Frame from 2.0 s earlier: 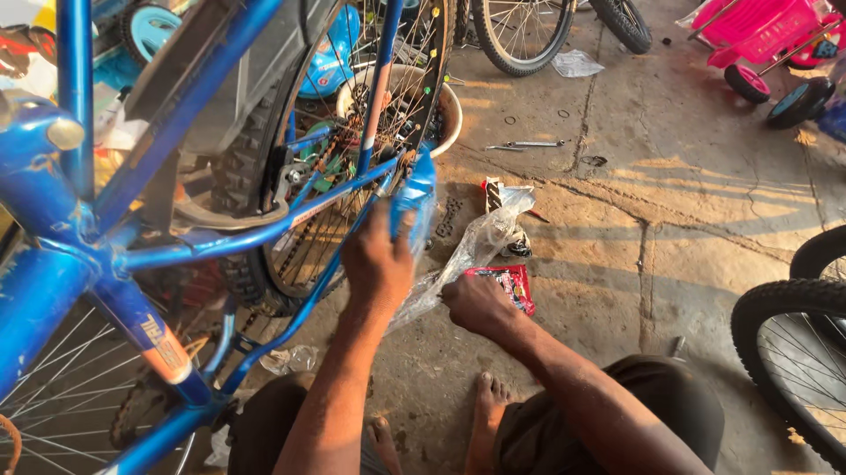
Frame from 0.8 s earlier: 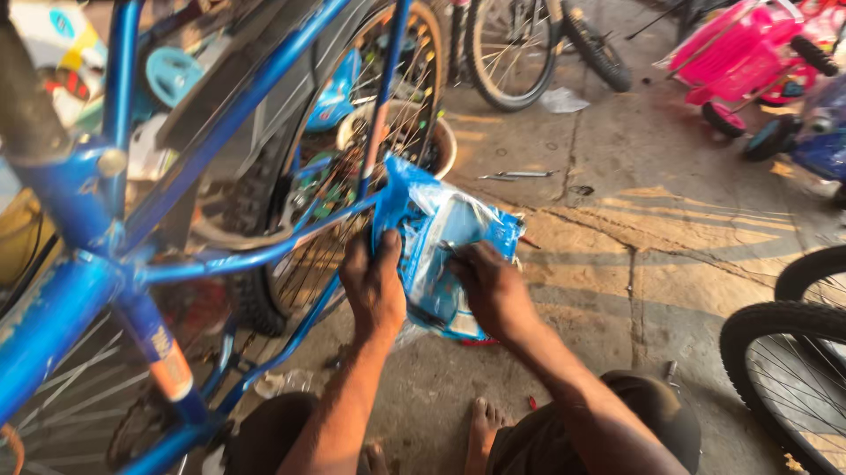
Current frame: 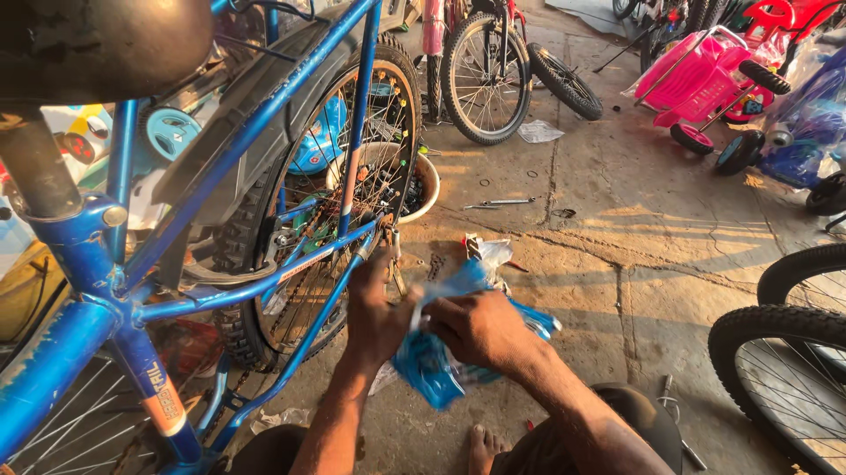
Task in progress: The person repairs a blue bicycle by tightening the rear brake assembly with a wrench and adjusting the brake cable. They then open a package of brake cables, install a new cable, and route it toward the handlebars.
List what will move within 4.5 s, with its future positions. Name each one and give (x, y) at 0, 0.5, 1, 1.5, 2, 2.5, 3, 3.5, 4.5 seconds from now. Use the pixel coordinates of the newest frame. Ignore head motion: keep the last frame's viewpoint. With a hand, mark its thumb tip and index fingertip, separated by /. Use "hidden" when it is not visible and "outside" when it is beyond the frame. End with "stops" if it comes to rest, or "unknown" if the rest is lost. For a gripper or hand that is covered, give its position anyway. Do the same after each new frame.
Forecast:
blue plastic cable packet: (447, 336) (424, 321) (432, 302) (456, 314) (434, 347) (448, 359) (446, 343) (444, 302) (553, 352)
black brake cable: hidden hidden hidden hidden hidden (435, 374) (433, 357) (430, 338) (416, 339)
small steel wrench: hidden hidden hidden hidden hidden hidden (465, 289) (459, 296) (449, 308)
left hand: (416, 289)/(395, 255) (384, 292)/(394, 280) (381, 287)/(389, 286) (439, 300)/(443, 317) (424, 295)/(424, 323) (417, 296)/(403, 284) (426, 296)/(432, 291) (406, 287)/(407, 294) (417, 306)/(415, 323)
right hand: (428, 335)/(426, 319) (422, 374)/(420, 365) (475, 281)/(465, 261) (476, 269)/(474, 253) (441, 305)/(423, 282) (445, 303)/(445, 297) (438, 287)/(435, 292) (462, 269)/(456, 282) (430, 307)/(425, 311)

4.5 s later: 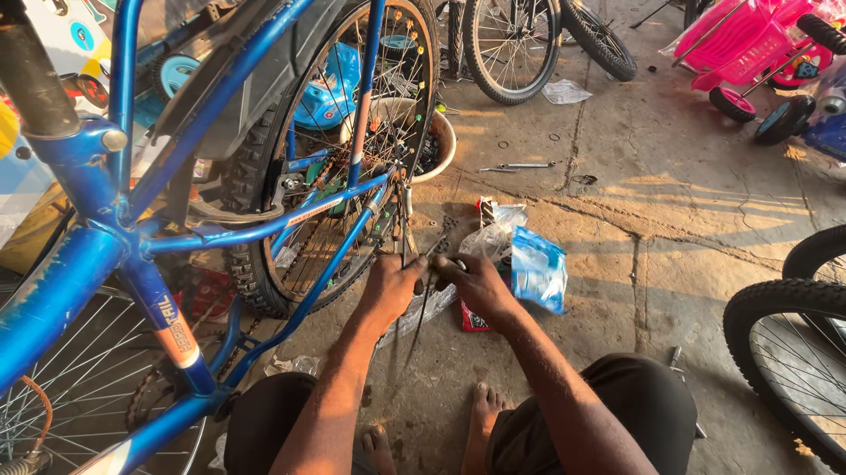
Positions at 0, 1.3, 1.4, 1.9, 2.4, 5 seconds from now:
black brake cable: (424, 293) (499, 276) (514, 277) (484, 285) (461, 268) hidden
left hand: (426, 261)/(424, 277) (500, 319)/(489, 263) (507, 311)/(493, 271) (479, 285)/(480, 285) (468, 270)/(475, 260) unknown
right hand: (440, 262)/(434, 266) (506, 236)/(501, 232) (544, 233)/(539, 221) (506, 246)/(503, 237) (502, 251)/(505, 232) (496, 79)/(487, 120)

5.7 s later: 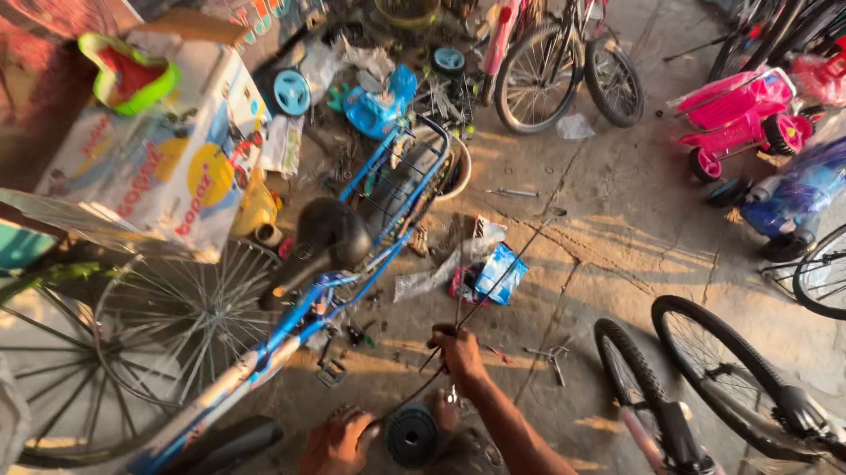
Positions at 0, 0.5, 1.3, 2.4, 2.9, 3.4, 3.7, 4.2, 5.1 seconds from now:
black brake cable: (457, 330) (371, 359) (348, 404) outside outside outside outside outside outside
blue bicycle: (315, 301) (315, 301) (315, 301) (287, 345) stops
small steel wrench: (452, 389) (364, 420) (358, 471) hidden hidden hidden hidden hidden hidden
left hand: (377, 424)/(374, 411) (282, 413)/(281, 393) outside outside outside outside outside outside outside
right hand: (437, 329)/(431, 323) (357, 350)/(353, 354) (326, 406)/(320, 408) outside outside outside outside outside outside

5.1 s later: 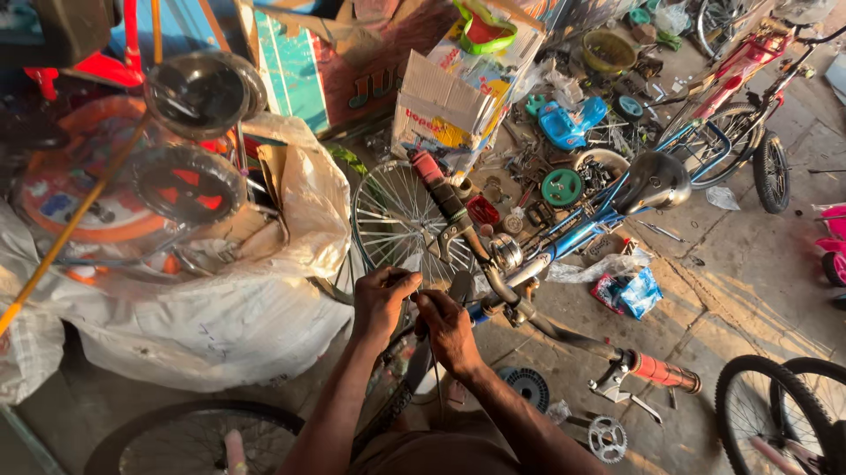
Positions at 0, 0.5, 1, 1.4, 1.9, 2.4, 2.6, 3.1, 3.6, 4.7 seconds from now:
black brake cable: (426, 336) (410, 327) (406, 320) (404, 325) (404, 329) (402, 328) (423, 329) (464, 343) (469, 357) (453, 308)
left hand: (415, 278)/(415, 278) (420, 238)/(424, 246) (428, 237)/(427, 239) (429, 238)/(428, 243) (429, 240)/(428, 245) (429, 240)/(428, 243) (429, 242)/(427, 244) (425, 241)/(423, 241) (400, 188)/(438, 180) (401, 181)/(438, 185)
right hand: (421, 300)/(413, 306) (426, 271)/(416, 273) (424, 265)/(412, 262) (417, 275)/(406, 273) (424, 273)/(412, 272) (426, 266)/(413, 263) (432, 274)/(424, 276) (451, 273)/(450, 276) (451, 271)/(455, 275) (439, 276)/(444, 280)

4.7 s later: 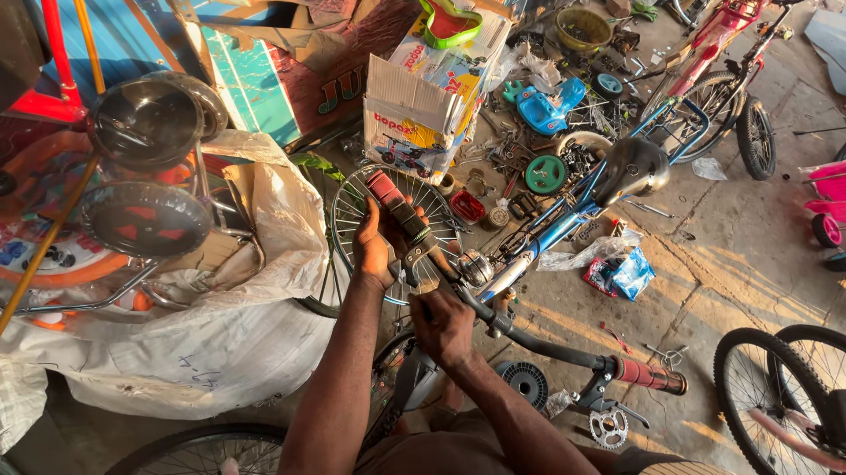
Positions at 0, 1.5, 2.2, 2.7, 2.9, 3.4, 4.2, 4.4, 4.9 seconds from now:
black brake cable: (430, 330) (433, 329) (448, 335) (449, 346) (445, 321) (454, 320) hidden hidden hidden
blue bicycle: (535, 251) (532, 251) (555, 245) (554, 244) (555, 243) (549, 246) (524, 242) stops
small steel wrench: hidden hidden hidden hidden hidden hidden (450, 299) (479, 311) (551, 339)
left hand: (365, 200)/(405, 200) (412, 282)/(417, 284) (366, 216)/(402, 199) (359, 224)/(399, 203) (346, 220)/(396, 197) (358, 211)/(384, 202) (425, 287)/(429, 284) (430, 295)/(430, 285) (484, 330)/(481, 322)
right hand: (412, 297)/(418, 300) (441, 293)/(437, 284) (435, 287)/(447, 289) (439, 283)/(424, 282) (420, 275)/(418, 277) (425, 251)/(423, 262) (459, 309)/(465, 302) (494, 310)/(501, 305) (561, 342)/(568, 340)

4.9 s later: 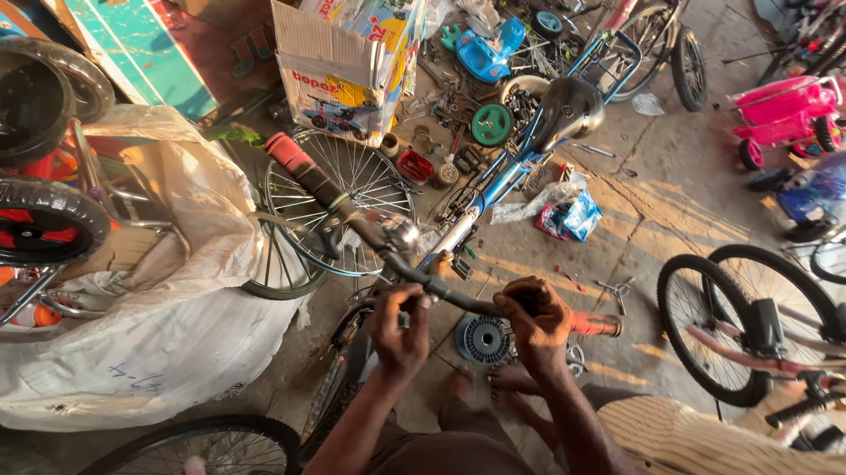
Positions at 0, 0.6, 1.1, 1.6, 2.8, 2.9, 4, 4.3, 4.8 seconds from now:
small steel wrench: (491, 296) (574, 316) (568, 323) (570, 319) (769, 191) (768, 174) outside outside outside
left hand: (422, 297)/(418, 289) (501, 281)/(497, 271) (495, 283)/(491, 270) (495, 275)/(477, 262) (651, 141)/(631, 129) (653, 117)/(637, 106) (590, 64)/(582, 65) (621, 36)/(613, 38) outside
right hand: (501, 298)/(508, 295) (594, 264)/(592, 270) (580, 268)/(580, 271) (573, 261)/(575, 264) (811, 163)/(808, 167) (810, 148)/(807, 150) outside outside outside

